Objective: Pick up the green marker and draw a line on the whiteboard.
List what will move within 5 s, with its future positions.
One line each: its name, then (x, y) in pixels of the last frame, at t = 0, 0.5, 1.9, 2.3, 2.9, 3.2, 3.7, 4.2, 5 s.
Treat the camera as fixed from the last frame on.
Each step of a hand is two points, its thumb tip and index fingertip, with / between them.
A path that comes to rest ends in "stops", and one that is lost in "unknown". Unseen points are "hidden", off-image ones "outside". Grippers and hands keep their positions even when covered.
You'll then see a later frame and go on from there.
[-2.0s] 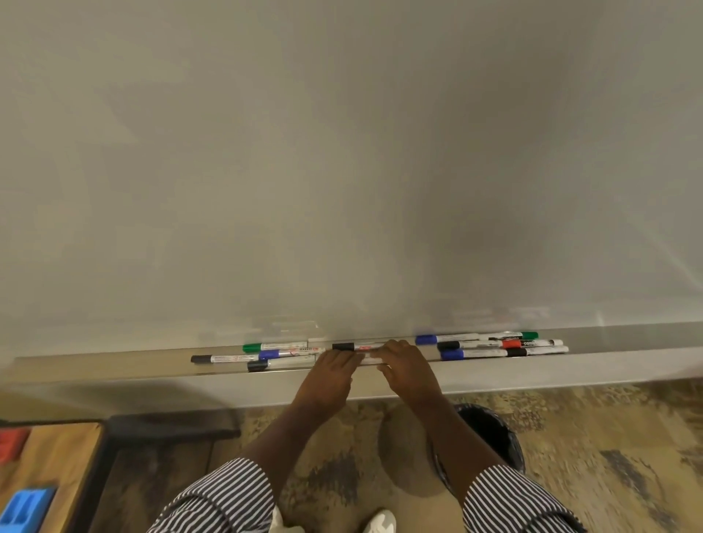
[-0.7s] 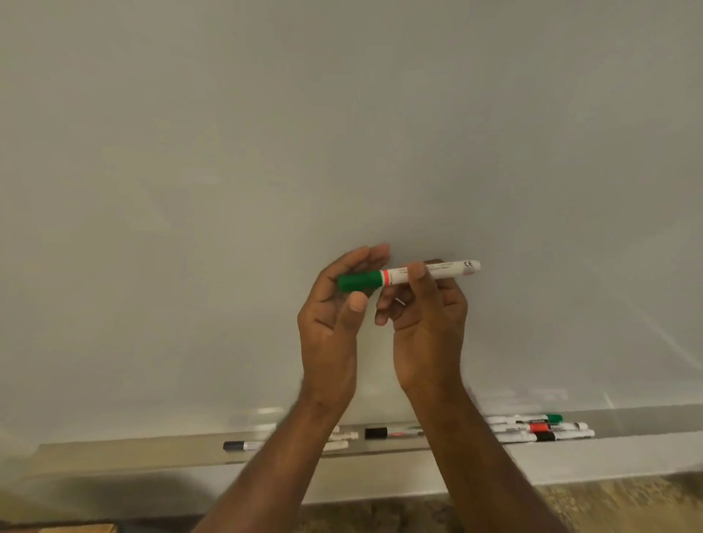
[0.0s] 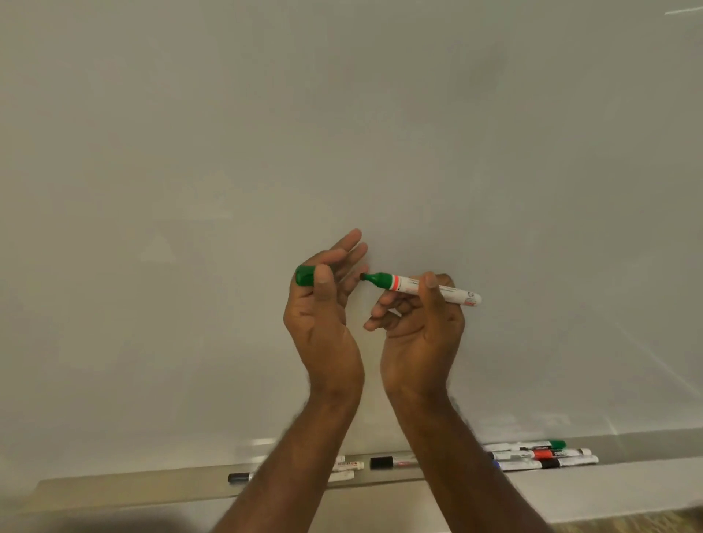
green marker with white barrel: (422, 288) (558, 110) hidden outside outside outside hidden outside outside
green marker cap: (311, 276) (359, 119) outside outside outside outside outside outside outside
left hand: (320, 268)/(344, 259) (394, 96)/(389, 145) outside outside outside outside outside outside outside
right hand: (426, 276)/(408, 280) (562, 89)/(541, 106) unknown

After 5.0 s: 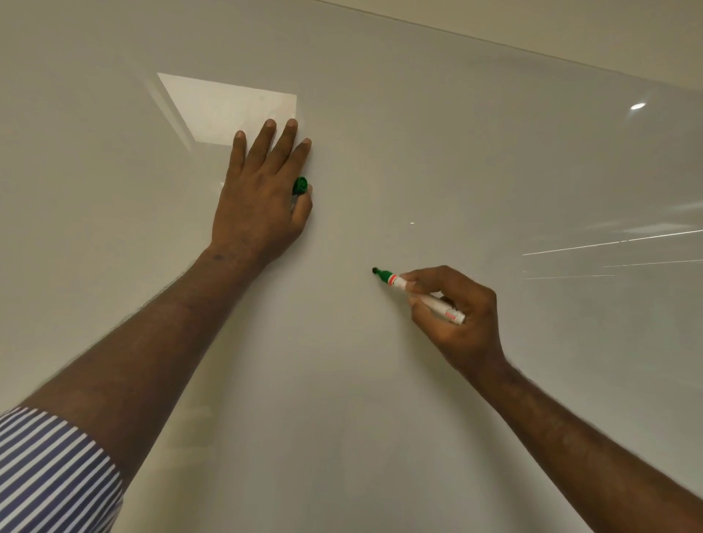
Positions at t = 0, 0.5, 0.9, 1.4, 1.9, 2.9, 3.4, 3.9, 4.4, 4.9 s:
green marker with white barrel: (420, 296) (411, 357) (416, 400) (380, 478) (353, 497) (383, 524) outside outside outside outside
green marker cap: (300, 186) (293, 240) (289, 345) (270, 451) (296, 473) (332, 515) outside outside outside outside
left hand: (301, 187)/(300, 138) (297, 237)/(298, 192) (308, 331)/(304, 288) (270, 432)/(297, 390) (283, 444)/(317, 409) (328, 500)/(343, 496) outside outside outside outside
right hand: (417, 302)/(413, 292) (403, 358)/(400, 342) (407, 399)/(408, 385) (376, 475)/(376, 458) (344, 497)/(348, 478) outside/(382, 519) outside outside outside outside

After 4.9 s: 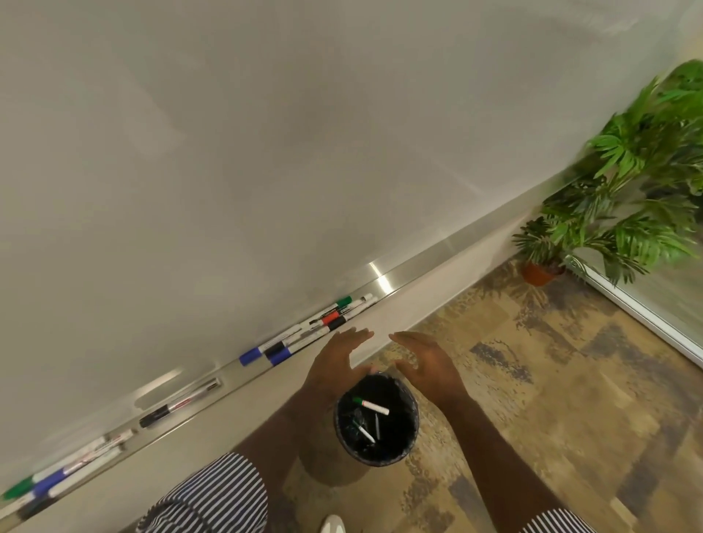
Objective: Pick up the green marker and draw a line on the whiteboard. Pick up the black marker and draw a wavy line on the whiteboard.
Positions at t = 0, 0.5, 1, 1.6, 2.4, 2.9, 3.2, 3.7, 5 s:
black marker with silver barrel: (180, 403) (180, 403) (180, 403) (175, 409) outside outside outside hidden hidden
black cap of silver marker: (154, 415) (154, 415) (154, 415) (89, 429) outside outside outside hidden hidden
left hand: (375, 365)/(369, 332) (318, 374)/(309, 336) (199, 406)/(190, 379) (162, 430)/(156, 404) outside unknown
right hand: (396, 362)/(391, 335) (320, 353)/(317, 331) (217, 388)/(206, 373) (199, 408)/(179, 400) outside unknown

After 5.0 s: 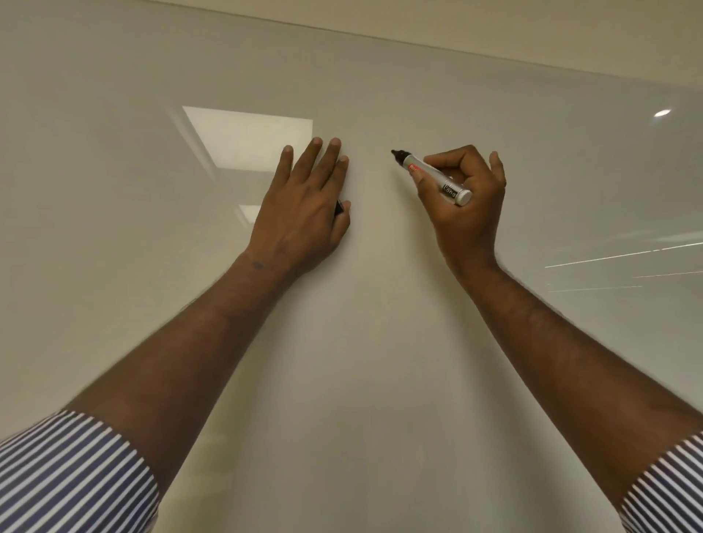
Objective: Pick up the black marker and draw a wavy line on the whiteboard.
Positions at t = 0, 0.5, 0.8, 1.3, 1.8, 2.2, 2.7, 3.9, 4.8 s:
black marker with silver barrel: (432, 178) (423, 174) (431, 203) (446, 279) (463, 202) (454, 169) (453, 230) (469, 362) (405, 489)
black cap of silver marker: (338, 208) (338, 209) (338, 209) (337, 209) (336, 210) (335, 211) (336, 210) (310, 341) (306, 428)
left hand: (341, 200)/(337, 157) (342, 200)/(337, 156) (344, 201)/(338, 153) (343, 200)/(338, 155) (344, 202)/(336, 156) (344, 201)/(336, 156) (343, 202)/(336, 157) (339, 321)/(334, 270) (276, 390)/(316, 340)
right hand: (418, 170)/(430, 173) (411, 163)/(420, 166) (420, 196)/(427, 191) (433, 273)/(440, 267) (448, 191)/(456, 198) (445, 155)/(449, 170) (441, 220)/(446, 223) (454, 350)/(459, 340) (391, 467)/(385, 444)

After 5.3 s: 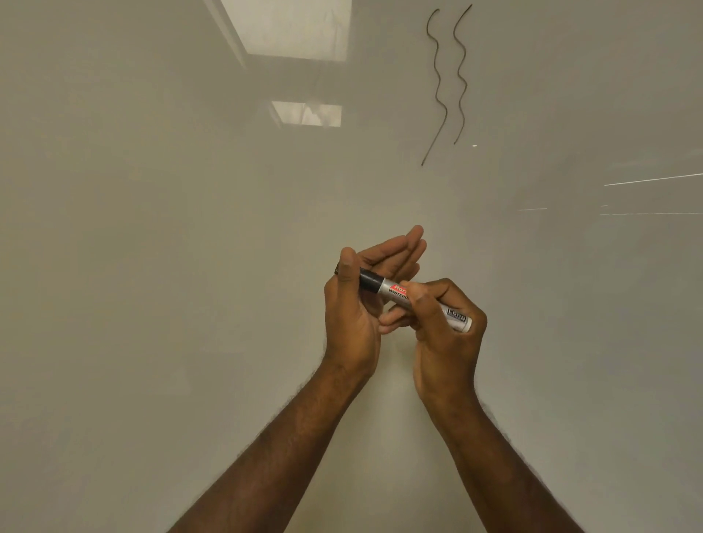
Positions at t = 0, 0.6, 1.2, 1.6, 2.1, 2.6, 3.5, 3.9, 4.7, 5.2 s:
black marker with silver barrel: (406, 297) (348, 338) (239, 479) outside outside outside outside stops
black cap of silver marker: (361, 277) (301, 330) (195, 474) outside outside outside stops
black marker with white barrel and blue label: hidden hidden outside outside outside outside outside outside outside (368, 457)
black cap of white marker: hidden hidden outside outside hidden hidden hidden hidden outside (339, 461)
left hand: (348, 250)/(404, 239) (313, 327)/(321, 324) (200, 490)/(205, 470) outside outside outside outside outside outside (339, 459)/(355, 445)
right hand: (416, 283)/(401, 289) (343, 348)/(343, 330) (245, 493)/(235, 476) outside outside outside outside outside outside (378, 453)/(362, 469)

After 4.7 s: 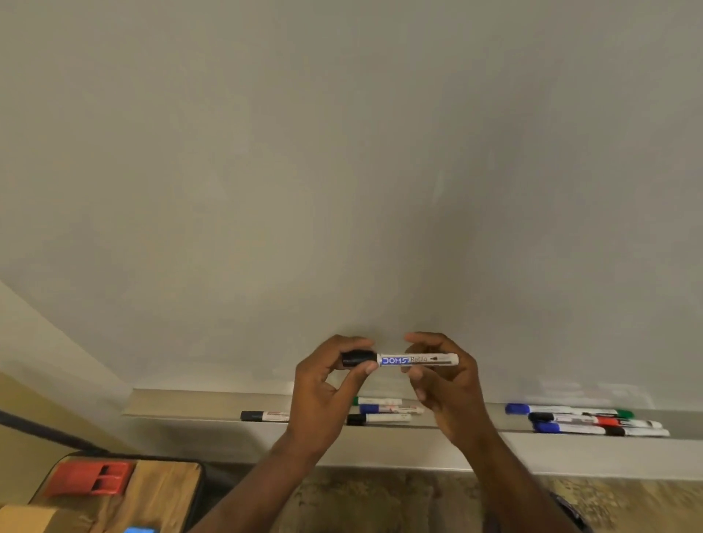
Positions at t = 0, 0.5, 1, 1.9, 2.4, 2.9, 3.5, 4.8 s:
black marker with white barrel and blue label: (400, 359) (521, 285) (542, 271) (565, 261) (643, 217) outside hidden hidden
black cap of white marker: (358, 358) (436, 280) (456, 266) (454, 253) (420, 215) outside hidden hidden
left hand: (373, 359)/(372, 343) (430, 276)/(448, 260) (440, 255)/(466, 250) (439, 246)/(464, 242) (407, 196)/(434, 203) outside unknown
right hand: (413, 363)/(405, 341) (484, 272)/(455, 287) (505, 258)/(486, 267) (488, 247)/(470, 254) (586, 205)/(566, 210) outside unknown

